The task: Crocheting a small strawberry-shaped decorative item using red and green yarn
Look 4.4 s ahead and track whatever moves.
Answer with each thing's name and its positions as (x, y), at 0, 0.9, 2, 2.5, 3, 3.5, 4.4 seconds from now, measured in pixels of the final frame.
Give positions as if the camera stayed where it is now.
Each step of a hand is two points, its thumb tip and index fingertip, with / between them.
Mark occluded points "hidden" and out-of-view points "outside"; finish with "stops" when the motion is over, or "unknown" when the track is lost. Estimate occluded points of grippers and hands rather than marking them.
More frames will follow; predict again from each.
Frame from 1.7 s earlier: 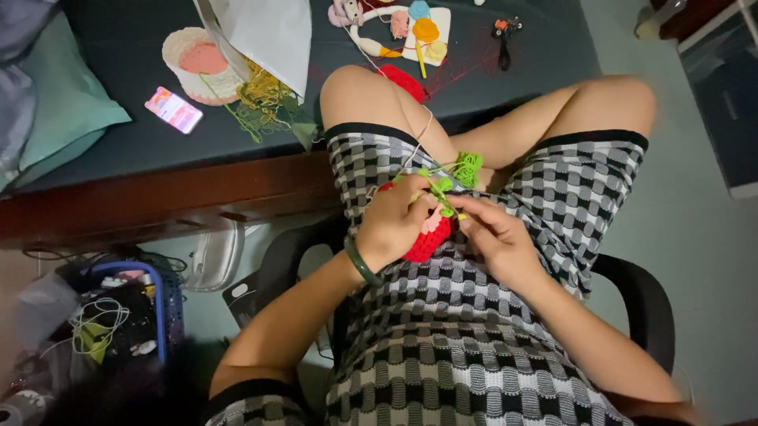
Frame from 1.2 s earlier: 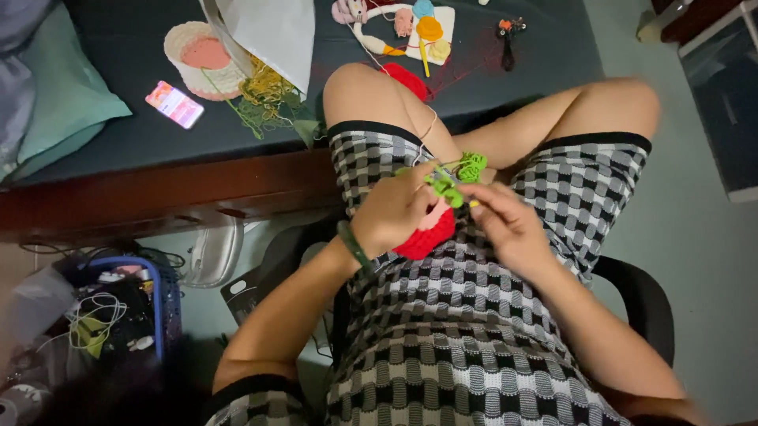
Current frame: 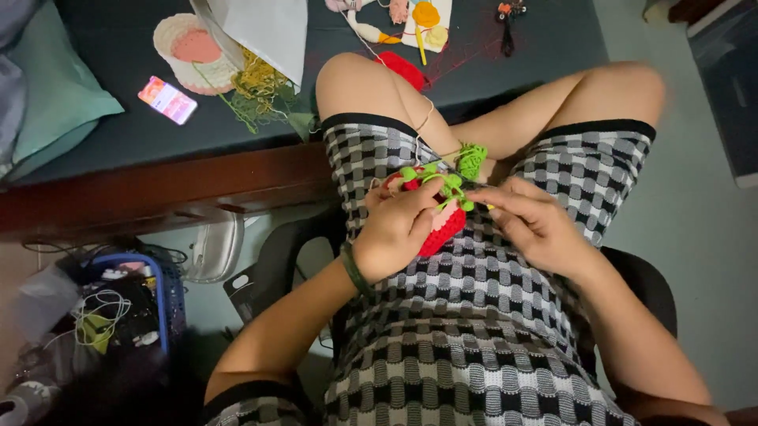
red crocheted strawberry pouch with green leaves: (438, 218) (442, 214) (439, 215) (439, 211) (439, 206) (431, 201) (438, 200)
yellow-handled crochet hook: (488, 207) (490, 208) (480, 229) (475, 233) (468, 227) (459, 230) (467, 217)
left hand: (432, 210)/(441, 181) (437, 220)/(447, 171) (440, 227)/(449, 181) (447, 236)/(457, 190) (451, 219)/(449, 180) (439, 224)/(438, 209) (448, 225)/(405, 158)
right hand: (498, 213)/(473, 196) (502, 212)/(476, 197) (502, 234)/(466, 217) (502, 245)/(462, 230) (473, 237)/(463, 234) (460, 239)/(444, 222) (462, 224)/(460, 206)

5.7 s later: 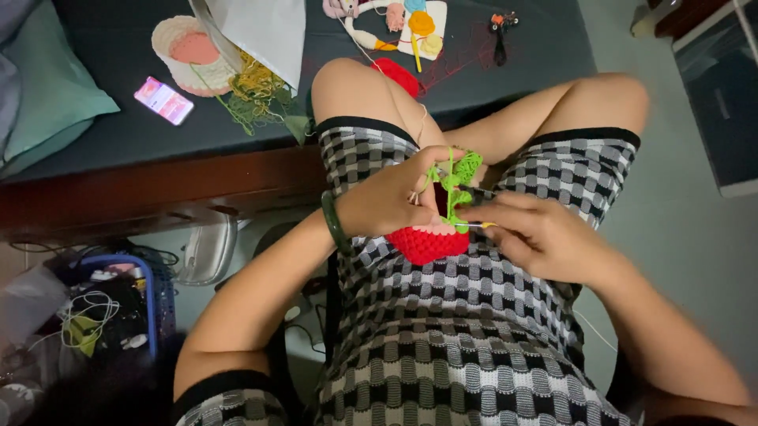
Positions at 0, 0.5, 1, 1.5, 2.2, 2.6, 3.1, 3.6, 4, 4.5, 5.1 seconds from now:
yellow-handled crochet hook: (484, 225) (471, 208) (481, 216) (474, 219) (486, 221) (480, 225) (481, 226) (478, 231) (478, 235) (477, 233) (473, 229)
left hand: (438, 218)/(463, 154) (466, 220)/(444, 143) (461, 226)/(466, 155) (455, 236)/(471, 162) (444, 240)/(478, 177) (448, 245)/(488, 182) (449, 249)/(489, 187) (451, 254)/(486, 195) (453, 252)/(486, 195) (447, 246)/(473, 181) (453, 237)/(454, 152)
right hand: (501, 228)/(463, 216) (480, 212)/(452, 196) (487, 222)/(468, 212) (494, 222)/(481, 222) (503, 228)/(482, 227) (505, 233)/(485, 231) (503, 235)/(483, 231) (507, 242)/(483, 239) (505, 246)/(482, 242) (492, 241)/(474, 234) (480, 238)/(463, 227)

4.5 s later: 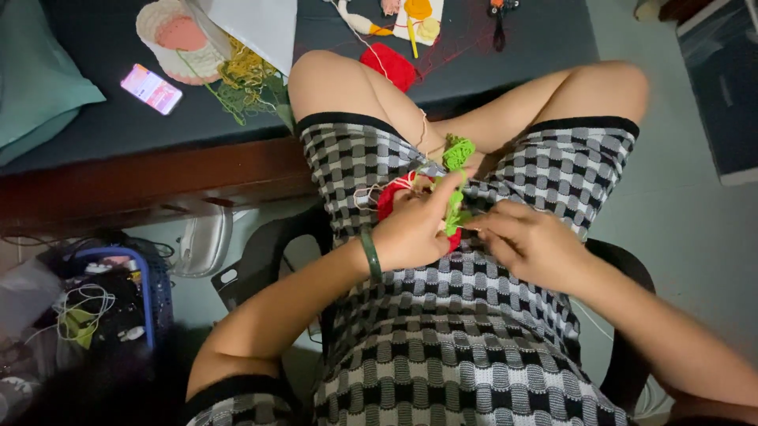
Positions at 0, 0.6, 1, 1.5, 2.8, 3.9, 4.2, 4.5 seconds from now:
red crocheted strawberry pouch with green leaves: (434, 218) (435, 222) (434, 226) (433, 223) (438, 192) (424, 211) (419, 217) (418, 219)
yellow-handled crochet hook: (473, 227) (469, 224) (465, 220) (480, 218) (444, 191) (448, 202) (440, 220) (443, 216)
left hand: (442, 241)/(469, 174) (448, 232)/(449, 144) (445, 236)/(457, 138) (443, 242)/(473, 157) (439, 206)/(428, 126) (423, 204)/(425, 199) (419, 191)/(417, 200) (417, 189)/(423, 204)
right hand: (487, 235)/(470, 228) (475, 232)/(459, 221) (488, 221)/(467, 223) (495, 224)/(477, 228) (448, 198)/(430, 179) (462, 208)/(446, 196) (453, 216)/(428, 214) (458, 214)/(428, 212)

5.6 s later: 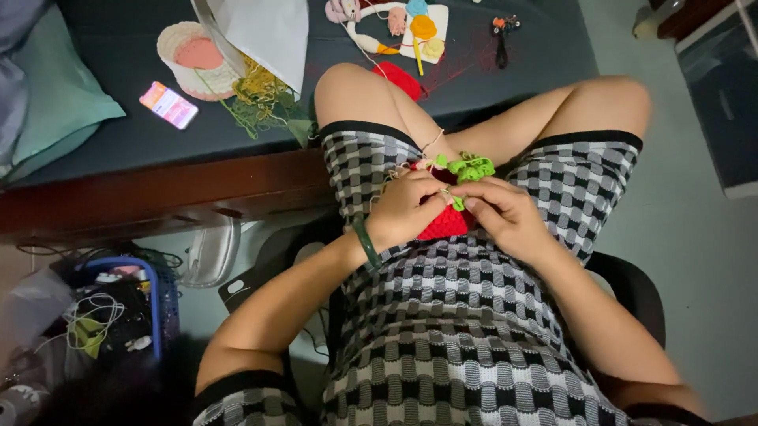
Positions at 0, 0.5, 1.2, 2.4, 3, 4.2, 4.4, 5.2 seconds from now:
red crocheted strawberry pouch with green leaves: (445, 212) (445, 213) (441, 215) (442, 207) (442, 204) (433, 203) (440, 205) (443, 230)
yellow-handled crochet hook: (461, 200) (466, 202) (463, 210) (478, 228) (467, 233) (459, 220) (457, 217) (467, 223)
left hand: (447, 194)/(451, 195) (445, 206)/(449, 194) (438, 214)/(449, 193) (455, 224)/(460, 209) (440, 220)/(450, 211) (439, 217)/(439, 197) (437, 216)/(438, 197) (440, 212)/(453, 199)
right hand: (467, 202)/(453, 191) (475, 206)/(463, 194) (481, 210)/(463, 204) (485, 251)/(470, 239) (473, 246)/(457, 232) (465, 224)/(458, 218) (462, 222)/(456, 214) (476, 227)/(463, 218)

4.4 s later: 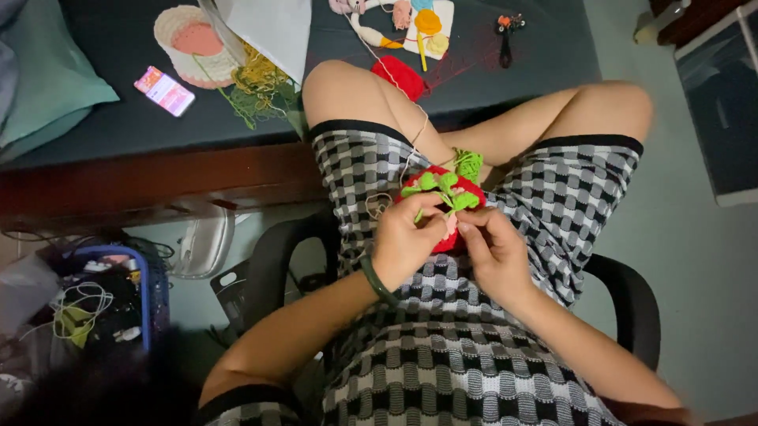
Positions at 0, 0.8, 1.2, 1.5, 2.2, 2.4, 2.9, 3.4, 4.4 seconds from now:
red crocheted strawberry pouch with green leaves: (443, 207) (446, 233) (449, 233) (449, 234) (455, 235) (457, 235) (451, 233) (450, 228) (448, 220)
yellow-handled crochet hook: (459, 220) (470, 227) (470, 228) (470, 229) (481, 231) (488, 234) (474, 229) stops
left hand: (439, 219)/(441, 199) (444, 215)/(456, 201) (444, 226)/(458, 206) (445, 226)/(458, 206) (450, 229)/(465, 215) (452, 230)/(470, 217) (453, 225)/(465, 207) (449, 225)/(451, 201) (462, 229)/(462, 206)
right hand: (465, 225)/(459, 217) (480, 231)/(467, 221) (484, 237)/(470, 224) (484, 235)/(468, 224) (501, 237)/(481, 227) (513, 240)/(488, 230) (488, 243)/(473, 222) (480, 238)/(470, 223) (480, 240)/(472, 226)

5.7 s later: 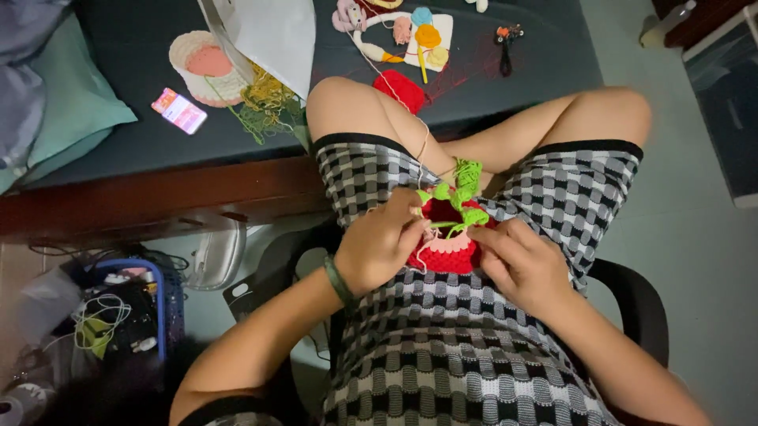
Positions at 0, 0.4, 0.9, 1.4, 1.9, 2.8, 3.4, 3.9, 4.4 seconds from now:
left hand: (422, 225)/(418, 208) (444, 264)/(449, 256) (449, 256)/(446, 251) (431, 220)/(440, 229) (432, 253)/(446, 257) (456, 235)/(454, 205) (459, 233)/(455, 199) (455, 243)/(451, 197) (459, 249)/(460, 207)

